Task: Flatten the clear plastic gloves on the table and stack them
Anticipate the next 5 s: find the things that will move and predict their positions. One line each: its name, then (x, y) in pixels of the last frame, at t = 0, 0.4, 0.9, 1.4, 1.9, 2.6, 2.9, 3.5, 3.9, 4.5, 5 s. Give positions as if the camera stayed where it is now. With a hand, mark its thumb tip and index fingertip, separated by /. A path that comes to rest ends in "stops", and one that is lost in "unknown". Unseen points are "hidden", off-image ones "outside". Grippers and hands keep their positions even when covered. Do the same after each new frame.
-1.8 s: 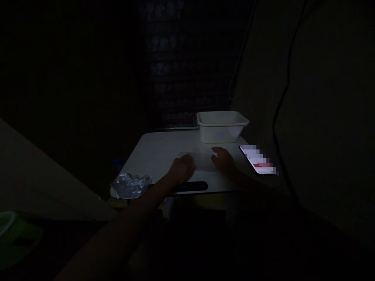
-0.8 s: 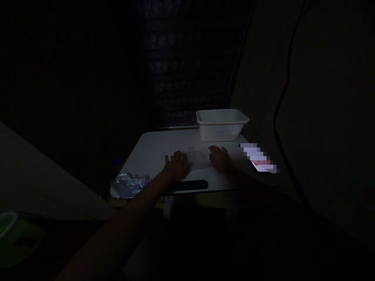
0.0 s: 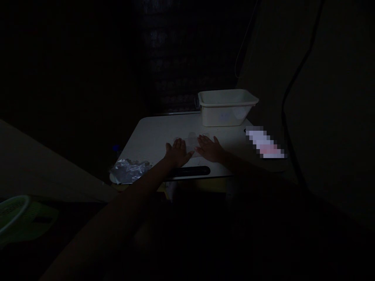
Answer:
right hand: (195, 149)/(196, 139) (199, 147)/(201, 138) (187, 148)/(186, 139) (185, 148)/(185, 141) (190, 147)/(190, 139) (197, 145)/(197, 138) stops

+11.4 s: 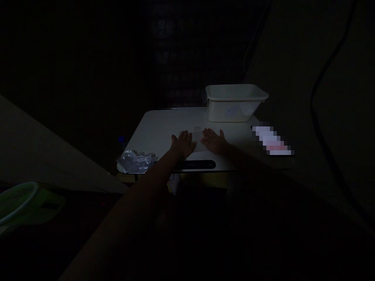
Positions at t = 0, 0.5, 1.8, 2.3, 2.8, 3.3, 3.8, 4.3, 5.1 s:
clear plastic glove: (197, 139) (198, 139) (206, 132) (200, 143) (198, 142) (202, 141) (201, 141) (202, 140) (206, 146)
left hand: (195, 143)/(191, 134) (191, 137)/(190, 131) (198, 126)/(200, 128) (191, 130)/(195, 135) unknown
right hand: (201, 140)/(201, 133) (205, 135)/(204, 128) (231, 122)/(223, 125) (217, 130)/(214, 133) (213, 137)/(211, 135) (216, 135)/(212, 135) (217, 137)/(214, 136) (216, 137)/(213, 135) (221, 133)/(218, 132)

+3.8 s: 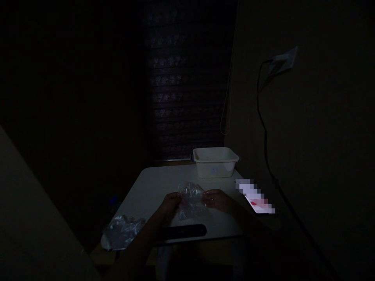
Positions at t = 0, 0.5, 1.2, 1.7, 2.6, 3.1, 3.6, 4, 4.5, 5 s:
clear plastic glove: (192, 201) (193, 201) (198, 206) (196, 207) hidden hidden (196, 206) (198, 206) (201, 206) (203, 206)
right hand: (207, 196)/(204, 195) (206, 196)/(204, 194) (210, 192)/(208, 190) (196, 200)/(191, 192) (189, 209)/(188, 199) (190, 209)/(189, 199) (199, 207)/(197, 197) (205, 206)/(204, 196) (212, 205)/(210, 195) (224, 200)/(219, 194)

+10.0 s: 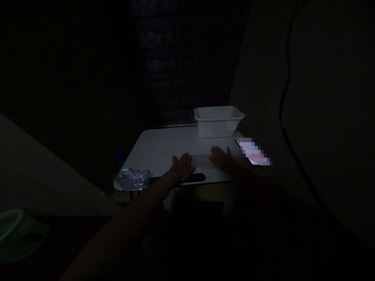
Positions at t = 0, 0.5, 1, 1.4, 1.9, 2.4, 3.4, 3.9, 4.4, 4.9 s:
clear plastic glove: (200, 161) (199, 161) (199, 161) (199, 161) (197, 161) (196, 159) (191, 149) (195, 152) stops
left hand: (196, 166)/(191, 157) (198, 162)/(196, 154) (198, 162)/(195, 154) (198, 160)/(195, 154) (185, 156)/(185, 157) (189, 157)/(190, 153) (188, 155)/(188, 150) (193, 155)/(191, 156) stops
right hand: (209, 157)/(209, 150) (194, 157)/(194, 151) (194, 158)/(194, 152) (200, 157)/(199, 152) (208, 153)/(207, 152) (203, 150)/(201, 150) (200, 146)/(197, 149) (196, 154)/(197, 153) unknown

